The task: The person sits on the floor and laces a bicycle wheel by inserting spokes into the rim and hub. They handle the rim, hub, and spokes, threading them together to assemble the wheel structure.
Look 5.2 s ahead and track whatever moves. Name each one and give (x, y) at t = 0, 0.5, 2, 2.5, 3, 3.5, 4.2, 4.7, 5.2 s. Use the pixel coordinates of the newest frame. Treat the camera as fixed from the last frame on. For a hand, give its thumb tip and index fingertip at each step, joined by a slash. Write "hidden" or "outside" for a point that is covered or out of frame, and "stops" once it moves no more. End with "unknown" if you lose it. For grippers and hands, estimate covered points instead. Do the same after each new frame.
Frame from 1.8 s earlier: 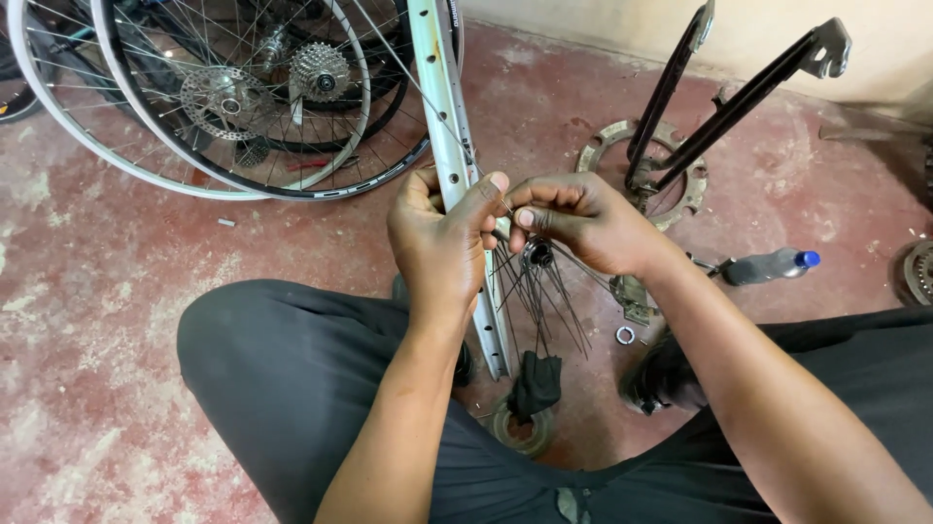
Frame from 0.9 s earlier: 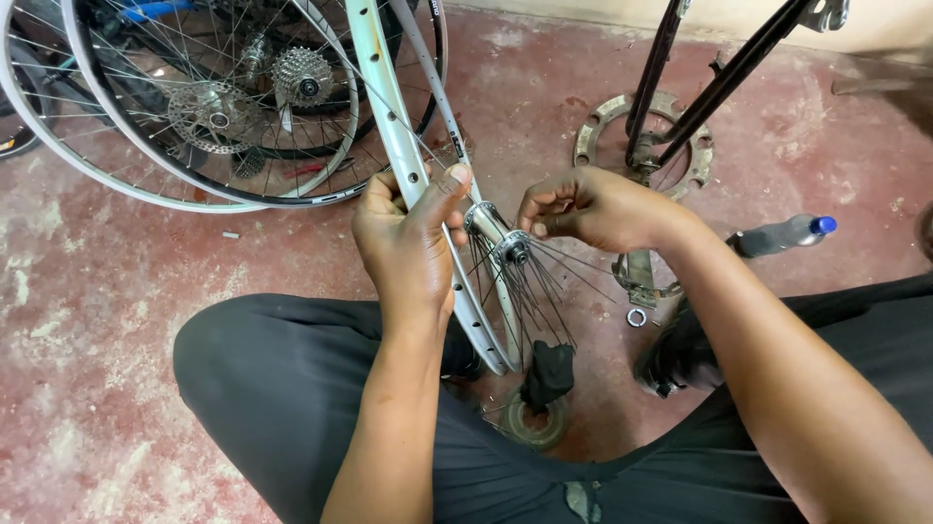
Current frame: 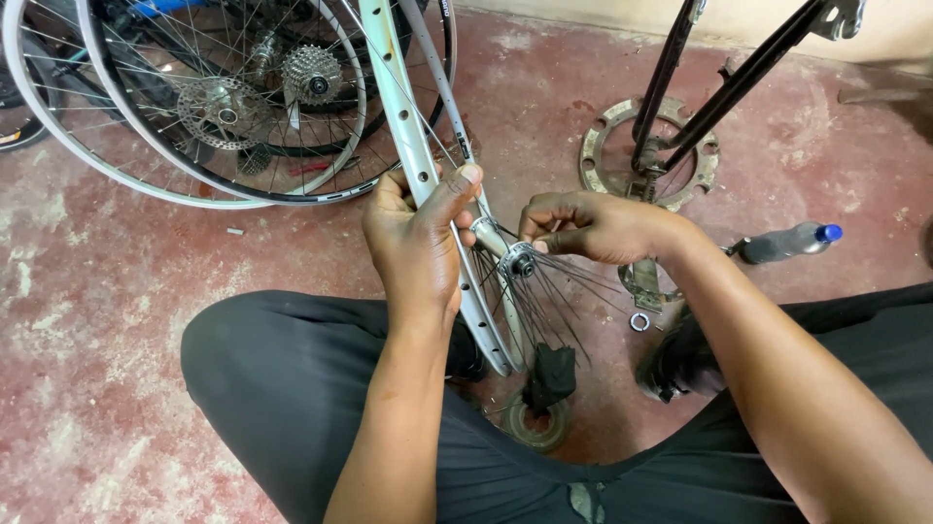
silver bicycle rim: (418, 163) (404, 166) (409, 165) (401, 167) (399, 168) (398, 167) (395, 167) stops
left hand: (475, 165)/(437, 173) (460, 163)/(422, 173) (465, 162)/(426, 172) (458, 160)/(420, 170) (456, 161)/(418, 169) (455, 160)/(419, 172) (452, 162)/(415, 173) stops
right hand: (538, 245)/(526, 251) (537, 254)/(525, 256) (547, 252)/(546, 266) (535, 242)/(527, 255) (528, 253)/(526, 258) (532, 254)/(523, 260) (540, 251)/(543, 251) (535, 240)/(532, 238) (542, 220)/(532, 240)

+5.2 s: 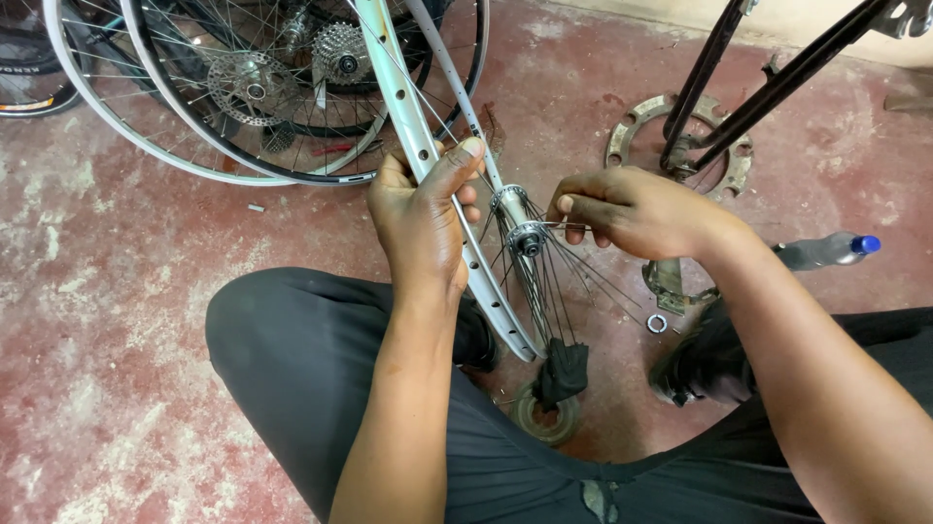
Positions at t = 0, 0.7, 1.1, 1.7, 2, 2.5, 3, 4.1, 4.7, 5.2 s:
silver bicycle rim: (421, 148) (430, 150) (426, 152) (418, 149) (413, 150) (405, 153) (400, 152) (396, 157) (388, 161) (388, 163)
silver wheel hub with spokes: (519, 221) (530, 221) (530, 220) (524, 219) (520, 214) (521, 213) (517, 204) (519, 201) (529, 184) (535, 187)
left hand: (479, 142)/(441, 153) (488, 143)/(448, 152) (482, 139)/(443, 152) (477, 135)/(435, 149) (469, 135)/(429, 148) (460, 134)/(421, 148) (454, 135)/(416, 146) (448, 131)/(411, 147) (436, 127)/(401, 150) (437, 129)/(401, 150)
right hand: (570, 209)/(558, 229) (572, 234)/(567, 232) (571, 228)/(574, 231) (574, 226)/(555, 229) (573, 234)/(567, 230) (572, 226)/(563, 208) (571, 231)/(565, 217) (552, 206)/(569, 205) (573, 190)/(579, 193) (572, 194)/(586, 193)

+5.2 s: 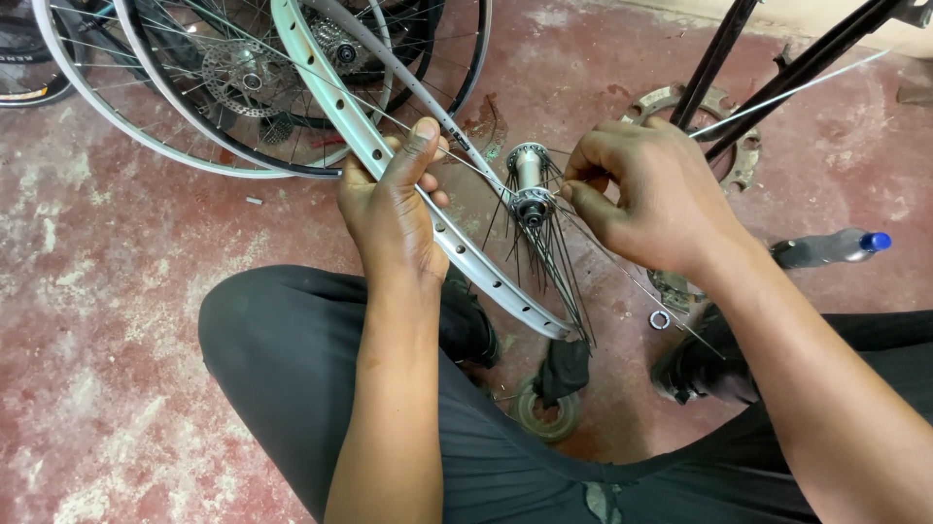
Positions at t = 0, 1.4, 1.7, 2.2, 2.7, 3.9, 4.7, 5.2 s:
silver bicycle rim: (379, 157) (389, 160) (391, 159) (392, 160) (393, 161) (420, 166) (460, 171) (428, 162)
silver wheel hub with spokes: (531, 183) (520, 212) (522, 212) (524, 212) (525, 213) (528, 223) (544, 261) (540, 240)
left hand: (429, 123)/(393, 144) (436, 129)/(412, 150) (438, 131)/(414, 150) (441, 130)/(418, 143) (444, 133)/(422, 148) (483, 149)/(455, 166) (534, 160)/(490, 176) (435, 123)/(479, 157)
right hand: (569, 190)/(583, 189) (565, 210)/(564, 209) (550, 213)/(567, 214) (547, 213)/(574, 215) (542, 215)/(577, 218) (599, 111)/(598, 97) (534, 185)/(536, 194) (544, 157)/(543, 197)

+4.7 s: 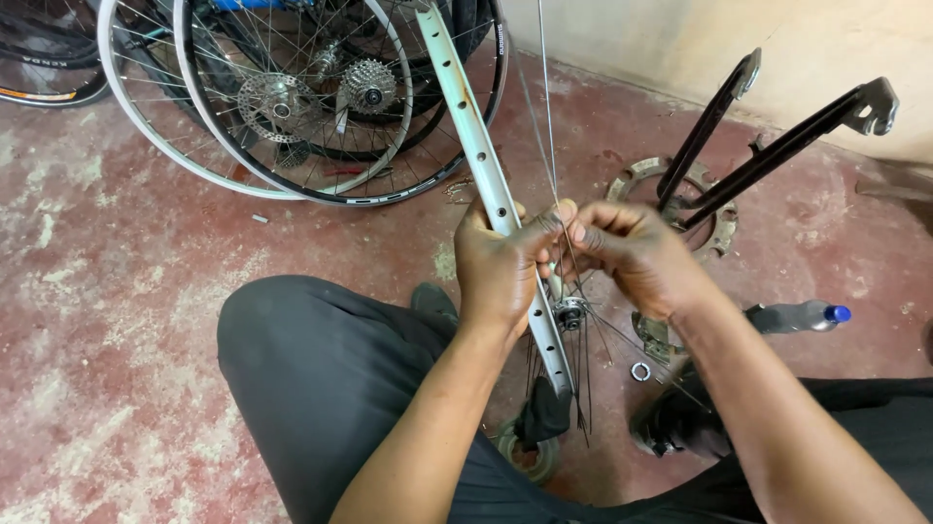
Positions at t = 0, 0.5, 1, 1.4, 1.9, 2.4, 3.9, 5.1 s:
silver bicycle rim: (499, 207) (475, 195) (456, 203) (471, 206) (457, 199) (433, 198) (440, 200) (458, 210)
silver wheel hub with spokes: (564, 295) (561, 276) (570, 262) (560, 262) (565, 277) (566, 281) (568, 277) (571, 275)
left hand: (568, 205)/(523, 215) (492, 163)/(516, 197) (378, 163)/(464, 157) (429, 161)/(464, 134) (436, 176)/(450, 133) (408, 170)/(421, 127) (424, 174)/(436, 129) (445, 187)/(460, 146)
right hand: (562, 227)/(563, 235) (574, 204)/(567, 239) (583, 204)/(574, 230) (586, 211)/(557, 217) (573, 236)/(554, 247) (566, 242)/(553, 255) (569, 241)/(554, 254) (571, 223)/(549, 246)

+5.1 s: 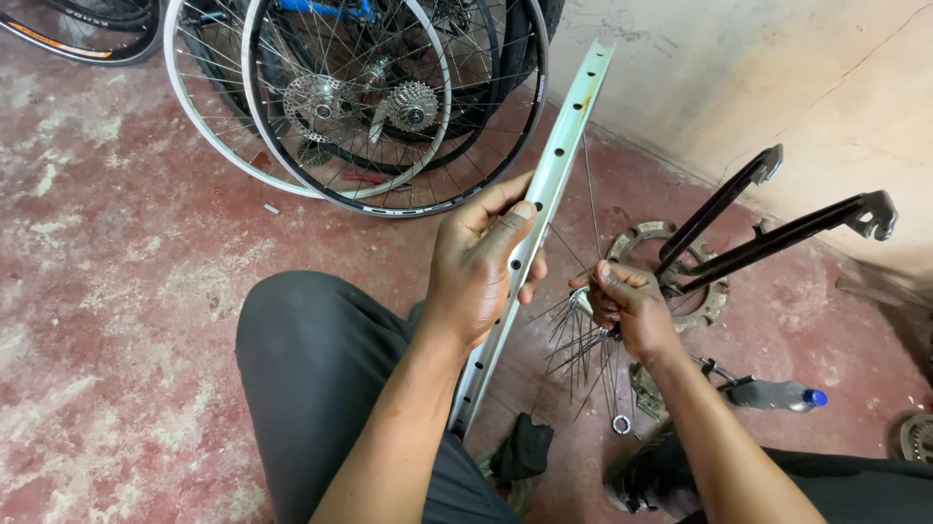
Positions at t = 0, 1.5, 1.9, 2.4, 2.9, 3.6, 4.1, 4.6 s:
silver bicycle rim: (531, 233) (565, 264) (560, 261) (588, 284) (530, 255) (477, 247) (535, 270) (584, 278)
silver wheel hub with spokes: (595, 313) (593, 287) (589, 276) (593, 295) (575, 241) (541, 220) (569, 246) (612, 252)
left hand: (529, 210)/(541, 175) (558, 236)/(582, 204) (554, 248)/(581, 206) (626, 239)/(611, 211) (585, 126)/(593, 136) (526, 99)/(533, 108) (584, 149)/(582, 143) (645, 150)/(641, 154)
right hand: (604, 264)/(577, 282) (607, 228)/(587, 260) (611, 219)/(595, 259) (586, 230)/(592, 245) (683, 239)/(687, 243) (577, 285)/(581, 240) (593, 298)/(594, 274) (720, 353)/(745, 371)

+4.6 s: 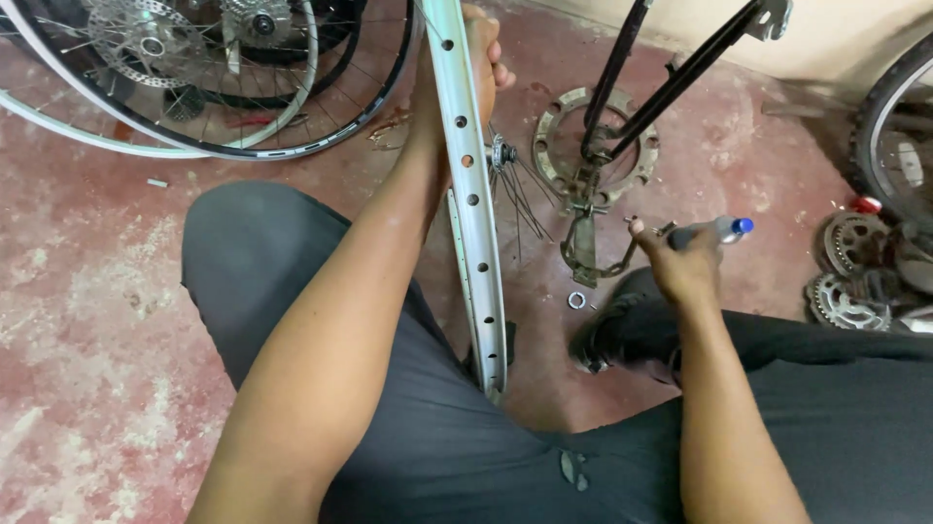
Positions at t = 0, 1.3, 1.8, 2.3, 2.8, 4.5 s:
silver bicycle rim: (472, 189) (434, 227) (431, 255) (468, 246) (473, 257) (340, 311)
silver wheel hub with spokes: (493, 153) (487, 195) (476, 209) (503, 196) (511, 210) (445, 196)
metal truing stand gauge arm: (589, 255) (696, 183) (717, 202) stops
left hand: (490, 22)/(488, 27) (482, 93)/(487, 85) (475, 103)/(487, 120) (483, 97)/(491, 118) (289, 111)/(306, 130) (409, 106)/(412, 124)
right hand: (637, 227)/(664, 237) (735, 192)/(704, 200) (568, 263)/(565, 265) (637, 190)/(628, 183) (668, 239)/(666, 226) (663, 373)/(708, 372)

